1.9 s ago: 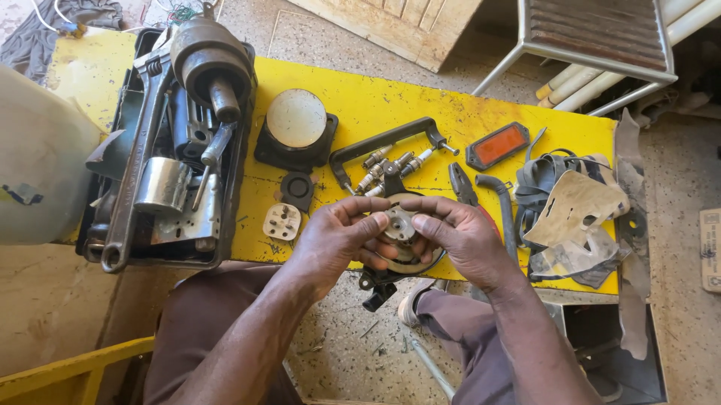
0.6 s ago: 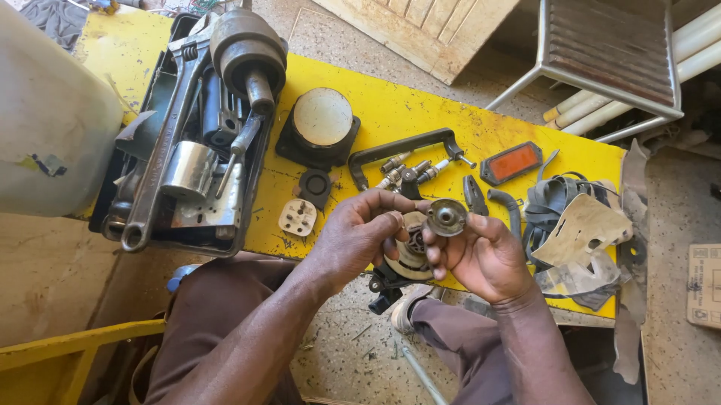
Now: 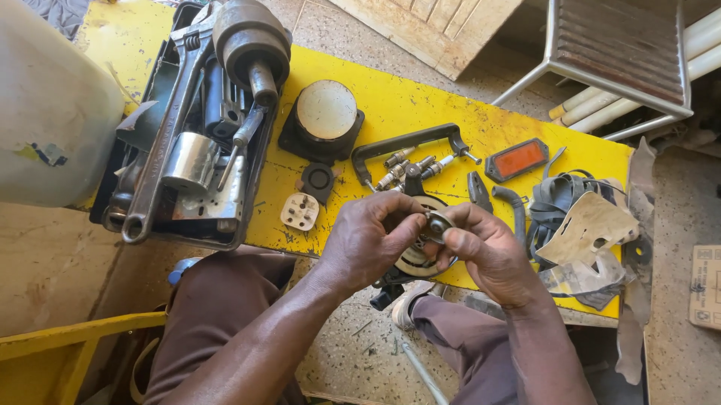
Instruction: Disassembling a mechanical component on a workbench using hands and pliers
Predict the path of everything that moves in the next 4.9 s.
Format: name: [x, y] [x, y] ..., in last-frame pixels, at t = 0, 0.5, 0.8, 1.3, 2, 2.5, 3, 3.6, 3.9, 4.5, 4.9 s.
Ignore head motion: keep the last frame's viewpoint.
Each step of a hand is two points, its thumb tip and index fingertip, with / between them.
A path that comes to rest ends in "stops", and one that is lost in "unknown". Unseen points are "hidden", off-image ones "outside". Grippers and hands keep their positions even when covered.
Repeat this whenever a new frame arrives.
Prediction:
left hand: [420, 216]/[426, 207] [423, 225]/[431, 215] [398, 222]/[407, 215] [393, 243]/[398, 237] [400, 240]/[398, 230] [402, 241]/[400, 227] [412, 233]/[418, 220] [364, 182]/[377, 158] [343, 172]/[349, 164] [366, 210]/[375, 201] [362, 219]/[374, 208]
right hand: [452, 235]/[438, 225] [446, 256]/[445, 231] [433, 251]/[436, 206] [423, 246]/[423, 204] [421, 250]/[418, 204] [418, 249]/[417, 203] [423, 245]/[424, 202] [447, 209]/[445, 199] [429, 213]/[429, 201] [423, 206]/[421, 194] [427, 208]/[427, 196]

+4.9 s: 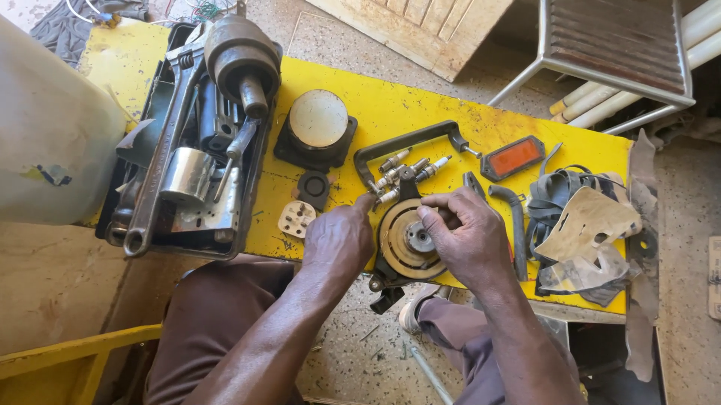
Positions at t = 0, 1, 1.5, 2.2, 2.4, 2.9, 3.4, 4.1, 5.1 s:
left hand: [358, 225]/[371, 213] [355, 224]/[357, 223] [423, 224]/[428, 219] [430, 254]/[420, 219] [429, 253]/[422, 219] [430, 250]/[424, 224] [432, 254]/[421, 227] [422, 250]/[421, 222] [424, 249]/[429, 223]
right hand: [420, 210]/[420, 198] [429, 212]/[427, 202] [442, 218]/[427, 224] [441, 229]/[433, 229] [439, 232]/[433, 232] [440, 232]/[434, 228] [437, 232]/[431, 224] stops

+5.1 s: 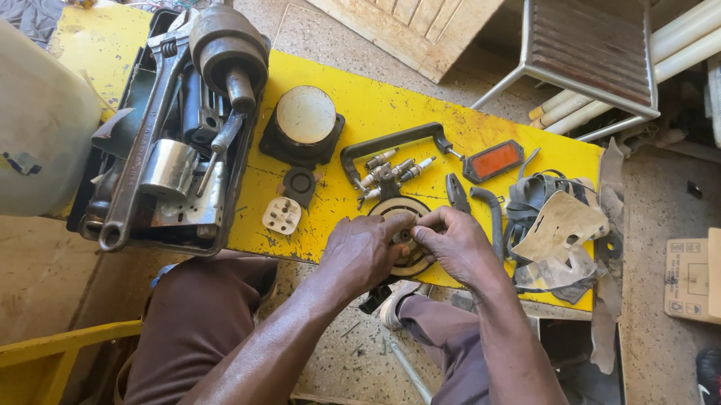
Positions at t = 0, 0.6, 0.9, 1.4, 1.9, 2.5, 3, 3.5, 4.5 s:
small metal bolt: hidden hidden hidden hidden hidden [423, 217] [415, 231] [406, 235] [401, 235]
left hand: [407, 246]/[412, 221] [404, 253]/[408, 228] [406, 251]/[407, 232] [395, 241]/[389, 244] [402, 245]/[392, 245] [411, 252]/[402, 236] stops
right hand: [416, 231]/[416, 223] [418, 233]/[415, 225] [411, 203]/[402, 197] [367, 190]/[353, 193] [361, 190]/[351, 191] [432, 221]/[426, 210] [420, 225]/[421, 231] [415, 233]/[407, 219] [413, 239]/[405, 227]

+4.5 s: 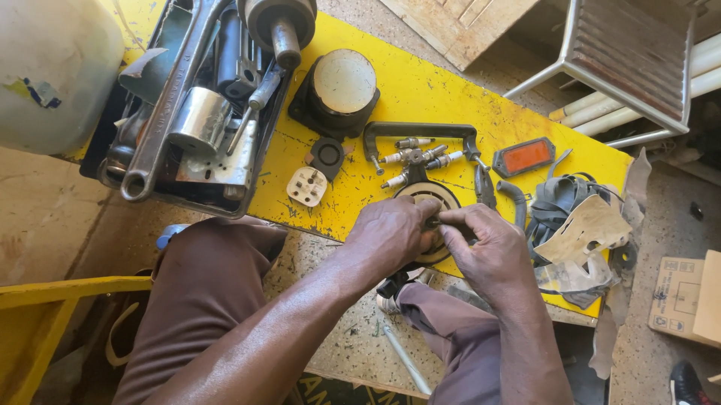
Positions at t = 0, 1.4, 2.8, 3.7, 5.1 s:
right hand: [444, 228]/[437, 215] [434, 224]/[447, 220] [439, 219]/[446, 235] [431, 227]/[446, 229] [435, 225]/[444, 244]

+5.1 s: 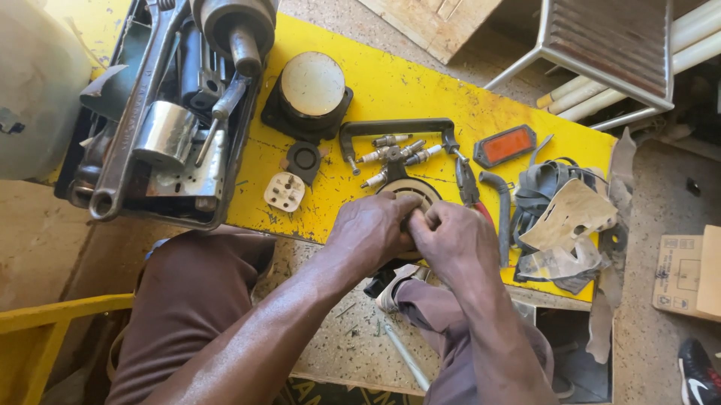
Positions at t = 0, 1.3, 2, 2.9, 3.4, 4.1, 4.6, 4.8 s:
right hand: [414, 218]/[424, 237] [408, 227]/[422, 218] [409, 224]/[424, 219] [415, 215]/[429, 233] [413, 225]/[423, 221] stops

